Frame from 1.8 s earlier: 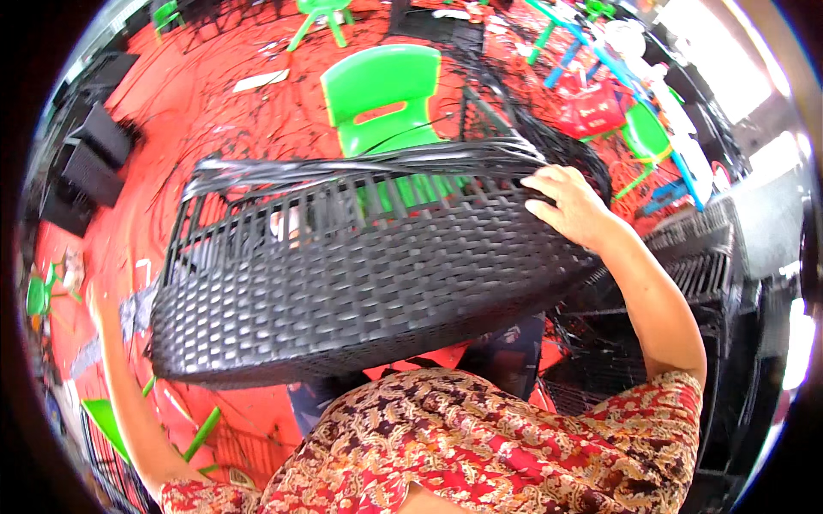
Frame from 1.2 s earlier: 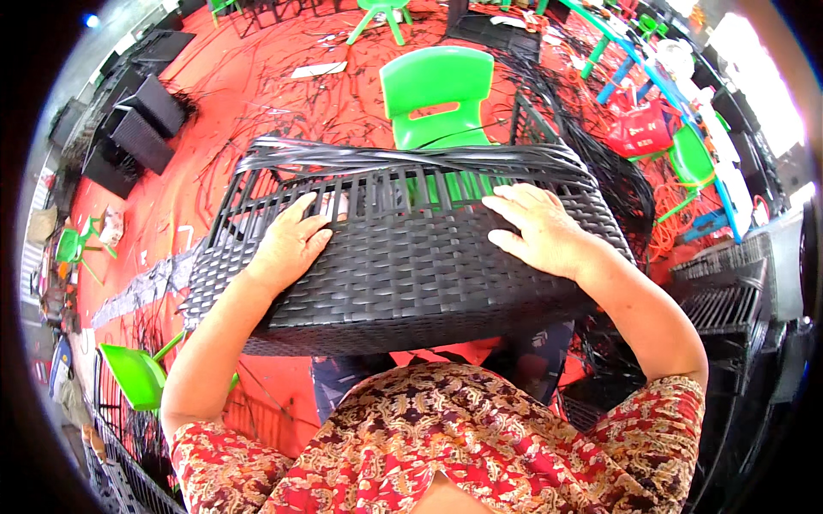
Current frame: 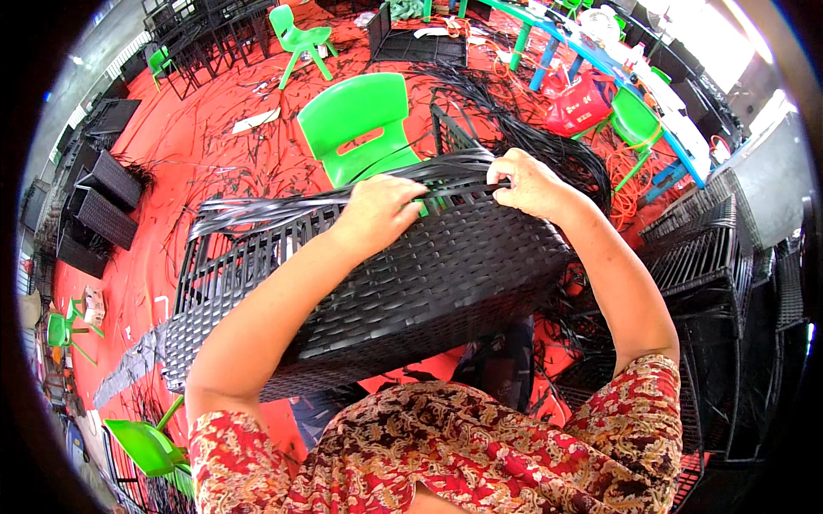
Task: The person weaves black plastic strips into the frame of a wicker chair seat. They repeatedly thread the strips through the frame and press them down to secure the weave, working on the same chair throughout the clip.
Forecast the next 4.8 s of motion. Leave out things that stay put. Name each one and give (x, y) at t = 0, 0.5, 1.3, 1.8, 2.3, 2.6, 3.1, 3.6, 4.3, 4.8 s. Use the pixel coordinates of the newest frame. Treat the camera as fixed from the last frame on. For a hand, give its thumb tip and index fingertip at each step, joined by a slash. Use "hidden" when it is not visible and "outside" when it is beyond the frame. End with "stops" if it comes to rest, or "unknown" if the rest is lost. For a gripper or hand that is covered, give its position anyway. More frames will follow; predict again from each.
black wicker chair frame: (373, 270) (414, 257) (414, 257) (414, 257) (414, 257) (414, 257) (414, 257) (407, 266) (400, 268) (371, 283)
black plastic weaving strip: (463, 189) (451, 145) (497, 148) (485, 154) (511, 154) (481, 160) (482, 142) (498, 179) (493, 186) (448, 186)
left hand: (416, 208)/(422, 191) (266, 243)/(261, 254) (436, 178)/(435, 200) (348, 202)/(343, 218) (519, 170)/(510, 177) (446, 137)/(451, 150) (463, 128)/(471, 135) (474, 196)/(466, 199) (479, 191)/(478, 192) (434, 186)/(434, 187)
right hand: (499, 194)/(497, 185) (612, 143)/(602, 146) (559, 133)/(565, 130) (615, 145)/(609, 152) (505, 156)/(503, 143) (512, 154)/(523, 163) (497, 143)/(497, 147) (491, 168)/(491, 173) (499, 175)/(503, 176) (454, 179)/(468, 184)

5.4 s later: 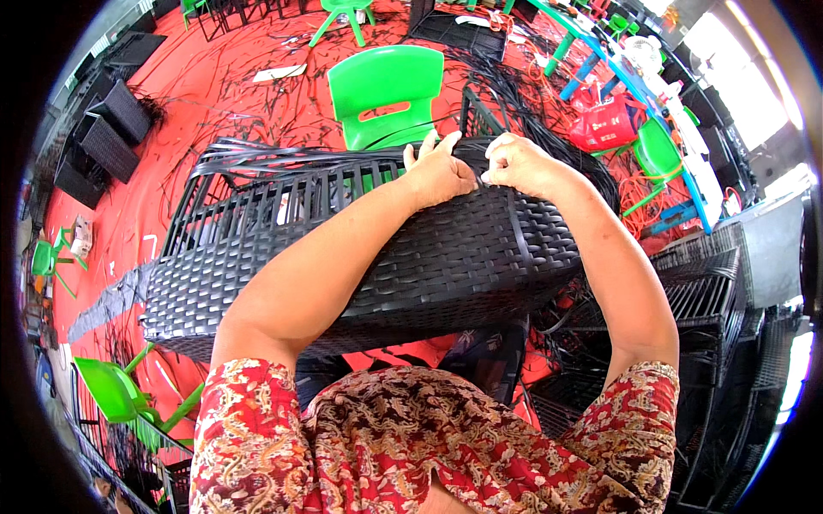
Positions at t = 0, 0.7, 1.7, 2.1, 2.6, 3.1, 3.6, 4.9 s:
black wicker chair frame: (392, 254) (374, 255) (347, 252) (335, 252) (325, 256) (308, 260) (309, 257) (301, 262)
black plastic weaving strip: (484, 184) (449, 190) (416, 195) (397, 176) (379, 203) (339, 188) (342, 206) (310, 210)
left hand: (471, 190)/(472, 187) (435, 198)/(433, 192) (398, 199)/(399, 195) (390, 174)/(393, 178) (365, 208)/(368, 200) (335, 192)/(332, 197) (333, 209)/(337, 202) (303, 214)/(306, 211)
right hand: (488, 179)/(499, 175) (461, 189)/(479, 183) (429, 184)/(440, 189) (410, 176)/(417, 171) (386, 193)/(400, 196) (345, 194)/(360, 195) (348, 206)/(362, 204) (311, 210)/(329, 200)

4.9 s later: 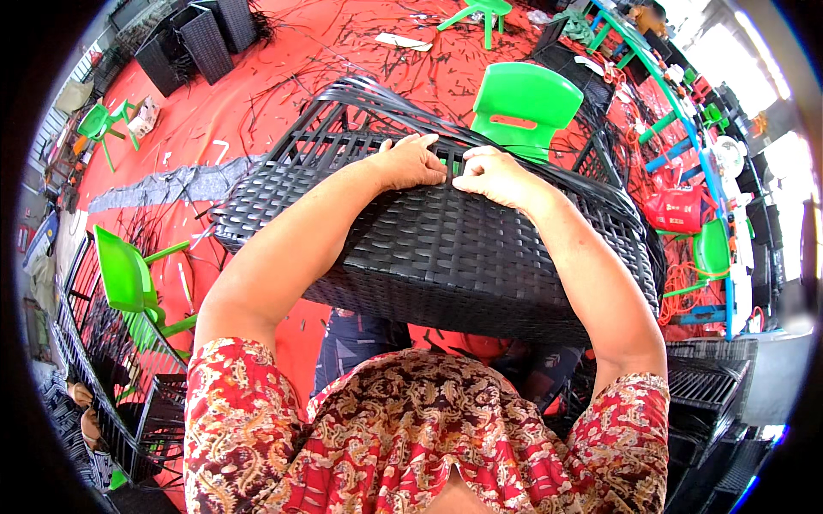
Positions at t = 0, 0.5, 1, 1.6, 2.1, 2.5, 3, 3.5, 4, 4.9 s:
black wicker chair frame: (440, 227) (429, 223) (427, 223) (416, 221) (412, 220) (409, 220) (412, 220) (401, 217) (400, 224) (394, 223)
black plastic weaving strip: (450, 182) (416, 153) (413, 172) (386, 166) (385, 167) (360, 142) (354, 164) (322, 142) (321, 162) (303, 155)
left hand: (441, 183)/(440, 182) (409, 153)/(407, 158) (406, 176)/(405, 176) (374, 170)/(374, 168) (375, 171)/(379, 171) (355, 139)/(349, 146) (344, 167)/(348, 165) (318, 137)/(316, 144) (312, 167)/(315, 166) (293, 161)/(297, 155)
right hand: (457, 184)/(474, 182) (421, 158)/(429, 169) (418, 176)/(427, 173) (395, 161)/(401, 168) (395, 165)/(403, 174) (365, 147)/(372, 150) (359, 161)/(371, 164) (324, 145)/(336, 150) (325, 165)/(338, 160) (308, 154)/(314, 158)

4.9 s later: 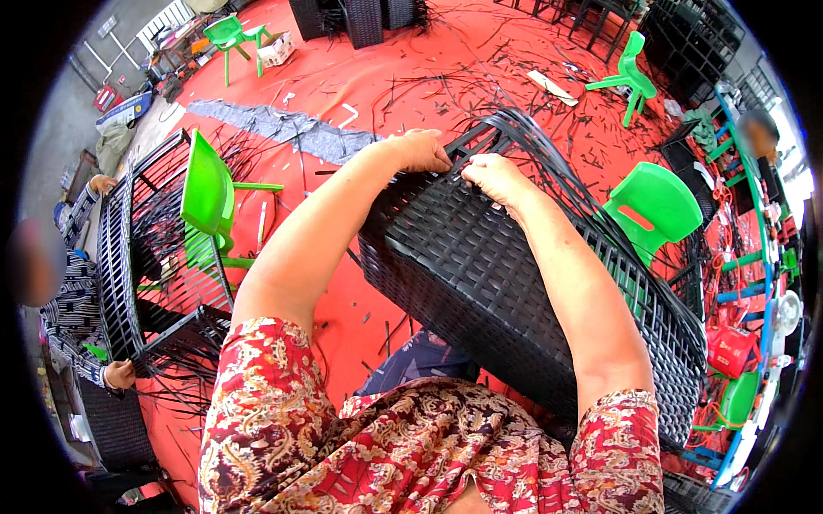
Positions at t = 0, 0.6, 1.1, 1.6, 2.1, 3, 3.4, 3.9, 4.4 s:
black wicker chair frame: (514, 276) (509, 274) (501, 274) (532, 279) (580, 317) (589, 324) stops
black plastic weaving strip: (457, 172) (446, 160) (298, 204) hidden hidden hidden hidden hidden hidden
left hand: (443, 172)/(447, 167) (424, 147)/(424, 141) (266, 143)/(263, 138) (444, 164)/(447, 155) (421, 168)/(424, 162) (621, 291)/(622, 282) (622, 295)/(621, 287) (625, 295)/(622, 290) (633, 293)/(638, 292)
right hand: (465, 176)/(468, 180) (471, 174)/(478, 171) (632, 299)/(633, 290) (676, 388)/(684, 372) (665, 411)/(677, 396) (687, 362)/(687, 360) (687, 367)/(686, 365) (688, 366)/(689, 366) (684, 355)/(686, 352)

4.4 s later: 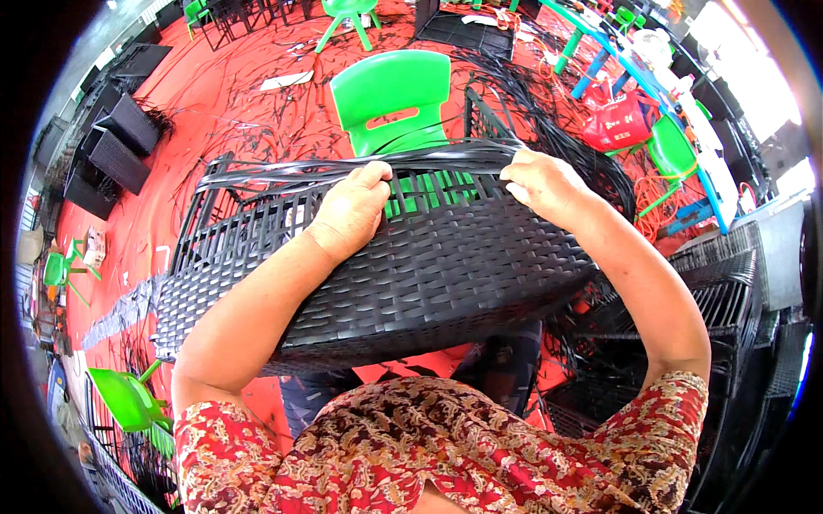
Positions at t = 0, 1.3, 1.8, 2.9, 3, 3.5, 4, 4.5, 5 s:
black wicker chair frame: (383, 257) (381, 259) (380, 254) (343, 262) (342, 260) (382, 250) stops
black plastic weaving strip: hidden hidden hidden hidden hidden hidden (527, 171) (516, 142) (419, 36)
left hand: (377, 201)/(382, 196) (346, 255)/(360, 231) (316, 270)/(323, 233) (230, 282)/(223, 257) (219, 277)/(208, 252) (216, 250)/(217, 235) (509, 176)/(504, 168) (488, 159)/(476, 168) (205, 113)/(204, 140)
right hand: (515, 188)/(516, 184) (491, 251)/(494, 208) (411, 290)/(409, 234) (368, 286)/(356, 236) (364, 288)/(352, 239) (552, 168)/(555, 155) (540, 184)/(542, 175) (543, 147)/(538, 134) (586, 119)/(590, 106)

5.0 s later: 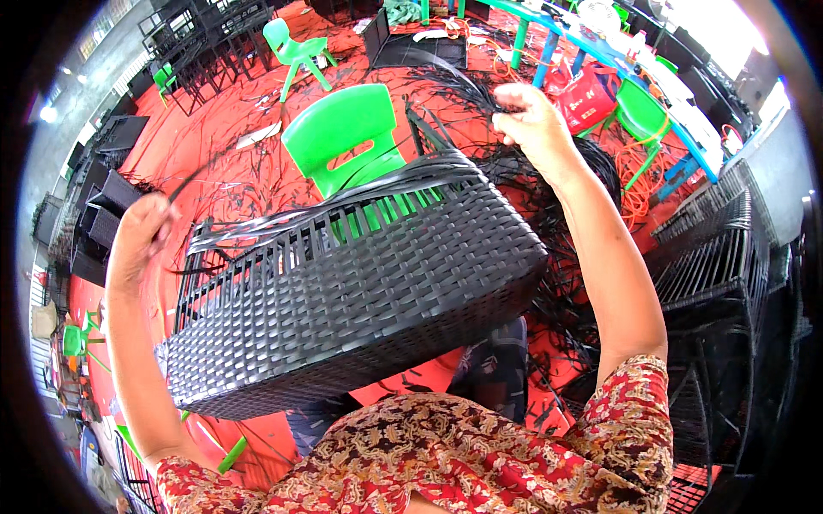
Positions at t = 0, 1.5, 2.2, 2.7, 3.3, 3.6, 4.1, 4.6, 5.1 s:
black wicker chair frame: (354, 285) (354, 285) (374, 281) (376, 283) (376, 281) (384, 284) (393, 282) (380, 277) (373, 280)
black plastic weaving strip: (302, 96) (524, 167) (486, 181) (479, 187) (431, 182) (437, 189) (439, 194) (408, 210) (392, 194)
left hand: (166, 202)/(171, 222) (491, 172)/(488, 182) (448, 197)/(451, 193) (454, 199)/(449, 201) (429, 185)/(427, 190) (426, 205)/(424, 204) (436, 200)/(431, 199) (396, 220)/(395, 217) (394, 204)/(392, 205)
right hand: (496, 111)/(499, 96) (561, 177)/(558, 160) (517, 169)/(524, 169) (501, 178)/(508, 180) (437, 182)/(450, 187) (449, 183)/(473, 181) (443, 190)/(455, 189) (417, 204)/(432, 201) (396, 201)/(399, 194)

